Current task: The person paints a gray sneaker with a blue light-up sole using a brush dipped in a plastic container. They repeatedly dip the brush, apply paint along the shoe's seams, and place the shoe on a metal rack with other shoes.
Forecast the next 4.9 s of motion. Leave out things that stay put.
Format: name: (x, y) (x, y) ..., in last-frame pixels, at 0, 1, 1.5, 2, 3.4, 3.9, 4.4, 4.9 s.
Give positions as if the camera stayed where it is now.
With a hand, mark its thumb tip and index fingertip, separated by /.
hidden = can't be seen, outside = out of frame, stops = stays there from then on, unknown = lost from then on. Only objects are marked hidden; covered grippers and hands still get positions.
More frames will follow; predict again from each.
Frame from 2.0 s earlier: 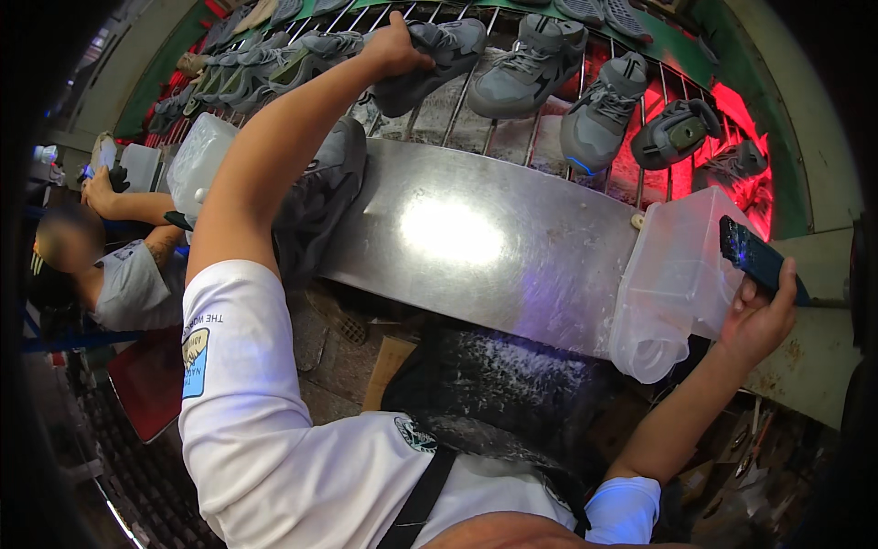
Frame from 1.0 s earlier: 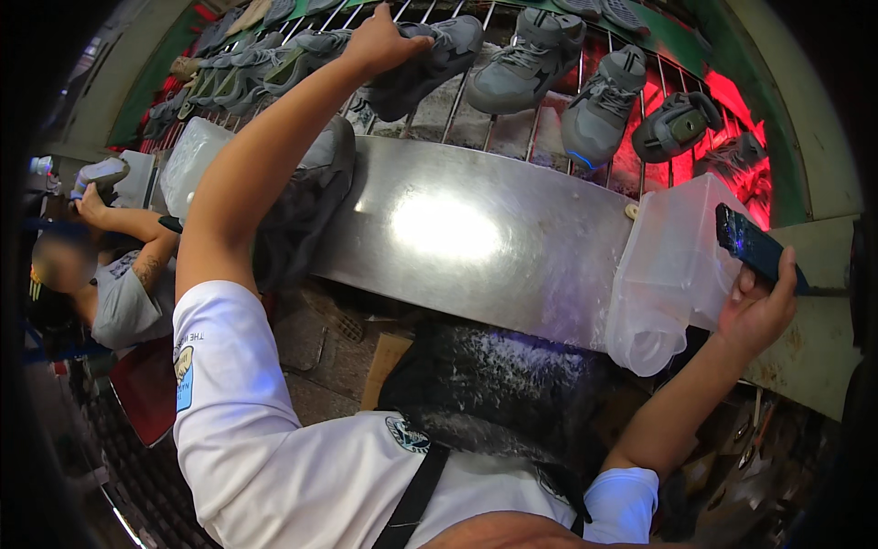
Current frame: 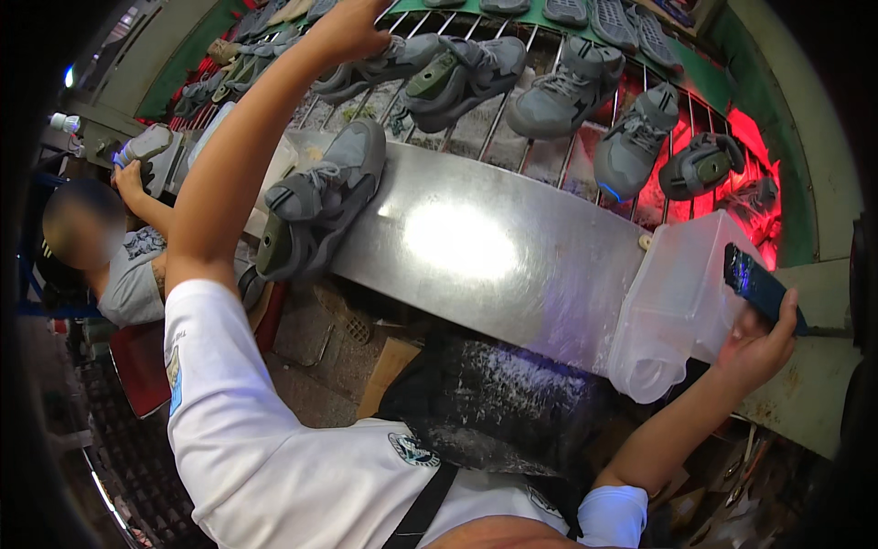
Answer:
blue-green handled brush: (763, 288) (768, 289) (767, 292) (758, 282) (767, 350) (766, 339) (766, 305) (743, 365)
gray sneaker with glowing blue line: (373, 69) (381, 79) (389, 86) stops
gray laced sneaker: (321, 196) (321, 196) (321, 196) (313, 197) (445, 35) (443, 36) (443, 33) (441, 27)
left hand: (376, 44)/(376, 0) (376, 90)/(377, 48) (339, 173)/(316, 115) (296, 227)/(314, 155) (403, 32)/(441, 11) (400, 25)/(440, 8) (516, 14)/outside (578, 288)/(558, 284)
right hand: (795, 292)/(773, 301) (798, 295)/(774, 300) (795, 294)/(773, 300) (794, 287)/(771, 298) (804, 359)/(788, 334) (802, 348)/(783, 323) (804, 318)/(778, 296) (772, 395)/(767, 345)

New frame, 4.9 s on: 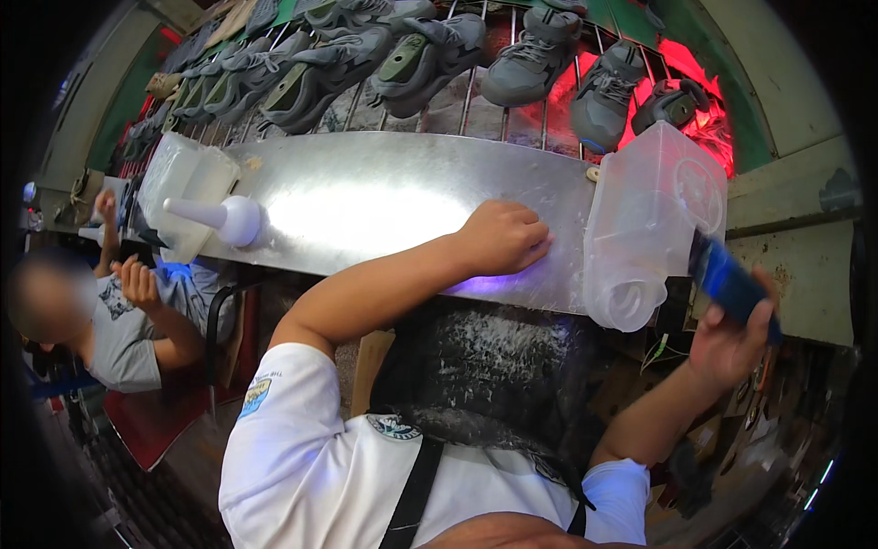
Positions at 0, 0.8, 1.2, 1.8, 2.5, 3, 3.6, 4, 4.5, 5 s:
blue-green handled brush: (734, 284) (643, 337) (685, 334) (649, 336) (660, 336) (668, 340) (663, 336) (662, 318) stops
left hand: (549, 241)/(528, 241) (552, 242)/(529, 243) (560, 236)/(565, 224) (637, 247)/(680, 240) (639, 248)/(684, 244) (637, 248)/(680, 243) (634, 247)/(679, 239) (597, 226)/(624, 195) (591, 419)/(595, 405) (573, 456)/(610, 393)
right hand: (771, 307)/(754, 261) (636, 335)/(649, 320) (680, 337)/(688, 318) (649, 342)/(645, 325) (647, 336)/(662, 326) (663, 329)/(666, 327) (660, 345)/(676, 316) (613, 380)/(620, 377) (539, 418)/(546, 412) (511, 427)/(515, 415)

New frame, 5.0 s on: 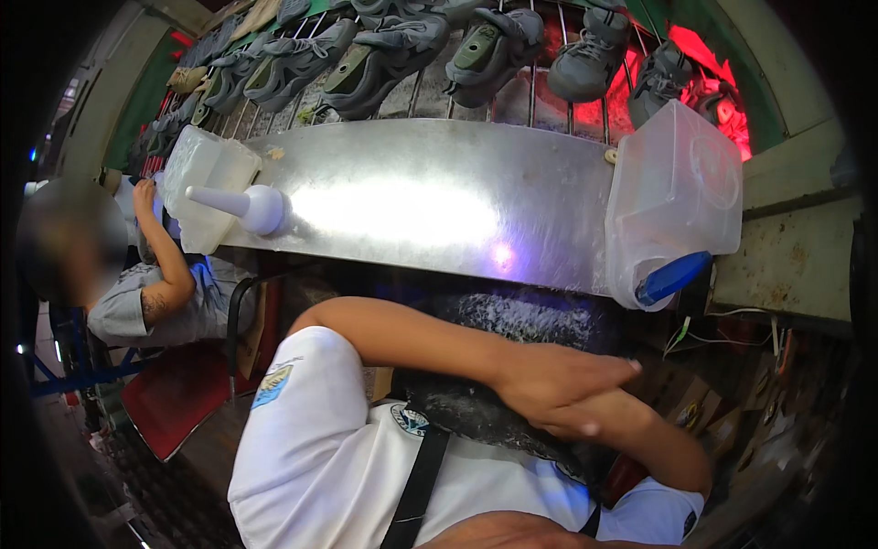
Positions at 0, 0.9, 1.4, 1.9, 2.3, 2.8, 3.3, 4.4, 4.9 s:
blue-green handled brush: (672, 277) (672, 277) (671, 284) (694, 292) (692, 295) (664, 293) (679, 285) (566, 249) (569, 288)
gray sneaker with glowing blue line: (384, 63) (384, 63) (420, 44) (343, 15) (438, 149) (432, 140) (392, 129) (459, 275) (451, 276)
left hand: (588, 432)/(626, 366) (475, 90)/(469, 54) (428, 66)/(412, 35) (383, 54)/(348, 9) (469, 216)/(477, 111) (475, 230)/(472, 113) (417, 193)/(431, 156) (443, 301)/(443, 282) (439, 295)/(431, 298)
right hand: (523, 405)/(527, 393) (718, 307)/(728, 282) (673, 308)/(686, 270) (693, 286)/(701, 288) (688, 288)/(695, 276) (662, 299)/(664, 284) (670, 283)/(675, 277) (589, 276)/(565, 259) (569, 312)/(568, 280)

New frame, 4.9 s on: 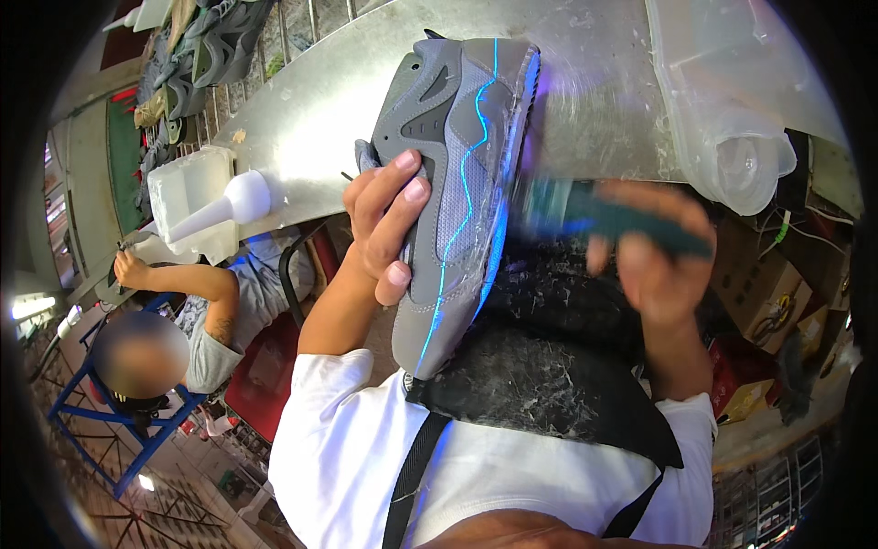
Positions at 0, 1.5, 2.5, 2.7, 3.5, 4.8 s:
blue-green handled brush: (610, 220) (616, 177) (605, 311) (614, 303) (613, 360) (660, 490)
gray sneaker with glowing blue line: (456, 199) (455, 193) (462, 197) (466, 201) (474, 229) (592, 225)
left hand: (442, 234)/(408, 268) (446, 249)/(422, 288) (460, 239)/(457, 288) (461, 239)/(465, 285) (467, 221)/(479, 231) (524, 164)/(578, 53)
right hand: (623, 241)/(614, 186) (608, 190)/(612, 158) (597, 319)/(600, 286) (605, 319)/(609, 279) (605, 384)/(624, 336) (634, 530)/(700, 481)

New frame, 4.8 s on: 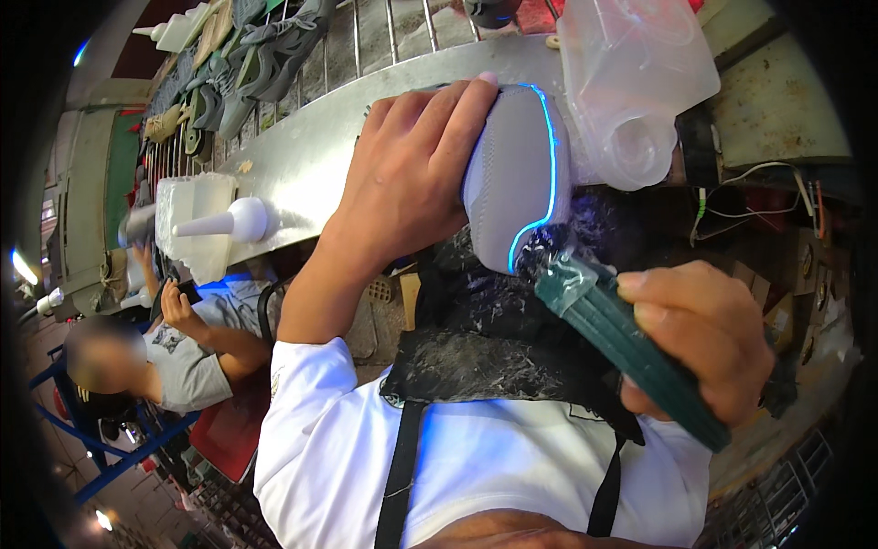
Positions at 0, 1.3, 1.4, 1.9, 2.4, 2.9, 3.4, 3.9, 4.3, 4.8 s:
blue-green handled brush: (627, 343) (706, 55) outside (731, 16) (664, 51) (592, 99) (553, 111) (536, 139) (555, 132) (556, 85)
gray sneaker with glowing blue line: (514, 176) (488, 51) (493, 60) (499, 68) (480, 49) (445, 78) (429, 96) (420, 105) (417, 96) (415, 91)
left hand: (474, 166)/(494, 80) (437, 151)/(471, 2) (441, 157)/(473, 3) (448, 163)/(479, 0) (439, 144)/(464, 12) (438, 127)/(448, 23) (448, 99)/(436, 6) (457, 89)/(435, 4) (450, 114)/(433, 4) (436, 116)/(421, 21)
right hand: (617, 373)/(652, 301) (731, 94)/(694, 8) unknown

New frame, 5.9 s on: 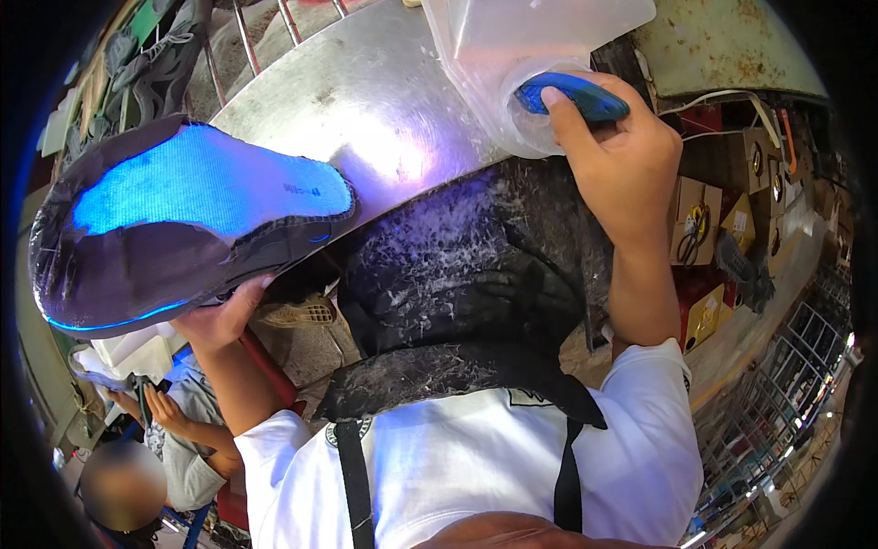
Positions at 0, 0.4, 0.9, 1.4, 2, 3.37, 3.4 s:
blue-green handled brush: (572, 97) (600, 123) (459, 92) (516, 195) (507, 297) (601, 245) (601, 238)
gray sneaker with glowing blue line: (185, 224) (194, 183) (331, 234) (328, 255) (326, 253) (341, 193) (341, 190)
left hand: (261, 276)/(199, 235) (242, 260)/(159, 198) (269, 288)/(258, 99) (273, 309)/(267, 105) (278, 276)/(265, 95) (232, 180)/(256, 104) (230, 177)/(256, 104)
right hand: (549, 100)/(567, 86) (617, 110)/(605, 104) (545, 140)/(484, 100) (559, 249)/(505, 155) (532, 329)/(508, 266) (634, 298)/(557, 210) (633, 292)/(553, 205)

